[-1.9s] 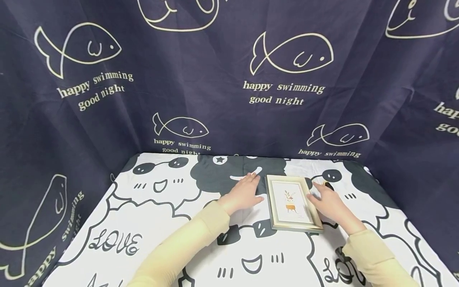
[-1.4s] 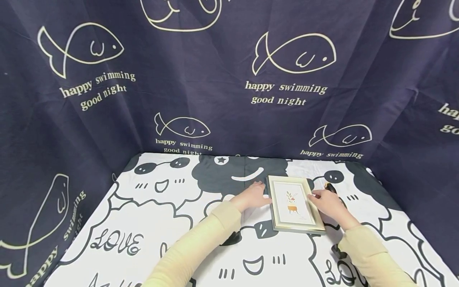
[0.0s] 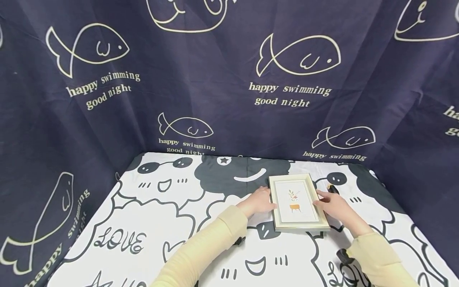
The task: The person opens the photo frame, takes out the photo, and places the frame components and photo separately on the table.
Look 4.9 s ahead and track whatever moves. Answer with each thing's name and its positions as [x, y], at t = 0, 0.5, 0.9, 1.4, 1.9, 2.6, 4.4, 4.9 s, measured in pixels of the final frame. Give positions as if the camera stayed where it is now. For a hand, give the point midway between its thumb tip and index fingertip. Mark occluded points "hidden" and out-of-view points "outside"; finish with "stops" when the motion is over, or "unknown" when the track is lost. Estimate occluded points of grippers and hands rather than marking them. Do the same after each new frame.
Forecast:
photo frame: [297, 202] [295, 198] [293, 195] [289, 193] [284, 191] [277, 190] [273, 195] [272, 195]
left hand: [278, 198] [277, 199] [276, 197] [277, 186] [280, 163] [290, 161] [283, 160] [282, 160]
right hand: [322, 197] [320, 191] [316, 187] [309, 183] [301, 181] [289, 178] unknown

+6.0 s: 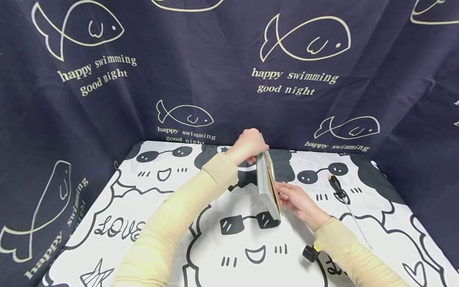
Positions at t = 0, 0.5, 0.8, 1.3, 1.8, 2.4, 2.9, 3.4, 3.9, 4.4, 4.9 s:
photo frame: [268, 180] [263, 179] [261, 180] [256, 185] [253, 190] [251, 196] stops
left hand: [266, 149] [257, 147] [254, 149] [245, 157] [240, 163] [237, 172] [238, 177] stops
right hand: [280, 187] [282, 186] [283, 185] [281, 188] [280, 191] [278, 194] stops

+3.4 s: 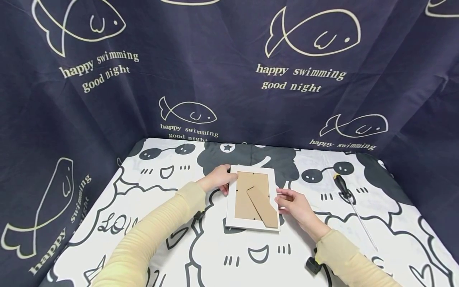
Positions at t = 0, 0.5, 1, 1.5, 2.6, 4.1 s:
left hand: [241, 175] [240, 176] [239, 177] [239, 178] [231, 196] [233, 214]
right hand: [281, 195] [281, 195] [280, 195] [279, 195] [278, 179] [275, 173]

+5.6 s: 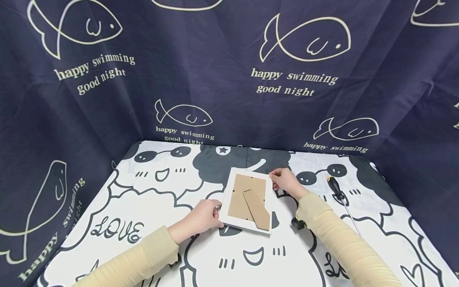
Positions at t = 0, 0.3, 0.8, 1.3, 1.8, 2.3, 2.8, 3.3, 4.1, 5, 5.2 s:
left hand: [226, 216] [225, 215] [222, 214] [221, 210] [220, 203] [219, 199] [219, 193] [220, 191] [223, 190] [225, 196] [225, 195]
right hand: [274, 177] [276, 177] [281, 181] [285, 185] [289, 191] [291, 198] [292, 203] [292, 207] [293, 206] [320, 175] [327, 172]

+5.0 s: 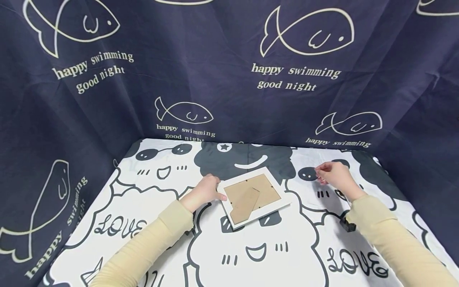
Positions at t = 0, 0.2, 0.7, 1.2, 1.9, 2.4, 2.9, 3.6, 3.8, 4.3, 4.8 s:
black and yellow screwdriver: [342, 190] [342, 190] [342, 190] [342, 190] hidden hidden [340, 168] [356, 167] [359, 165] [361, 158] [361, 157]
right hand: [322, 172] [329, 168] [336, 169] unknown

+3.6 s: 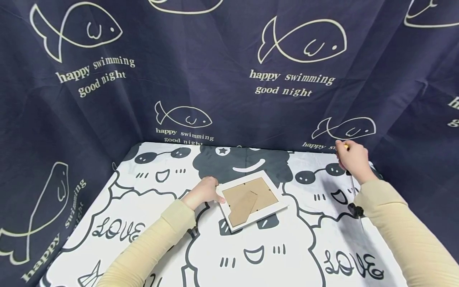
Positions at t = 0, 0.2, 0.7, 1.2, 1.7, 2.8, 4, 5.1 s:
black and yellow screwdriver: [349, 167] [351, 165] [353, 157] [353, 156] [346, 164] [306, 173] [285, 176] [276, 192]
right hand: [343, 146] [349, 139] [368, 128] [381, 128] [380, 142] [340, 163] [312, 172] [297, 202]

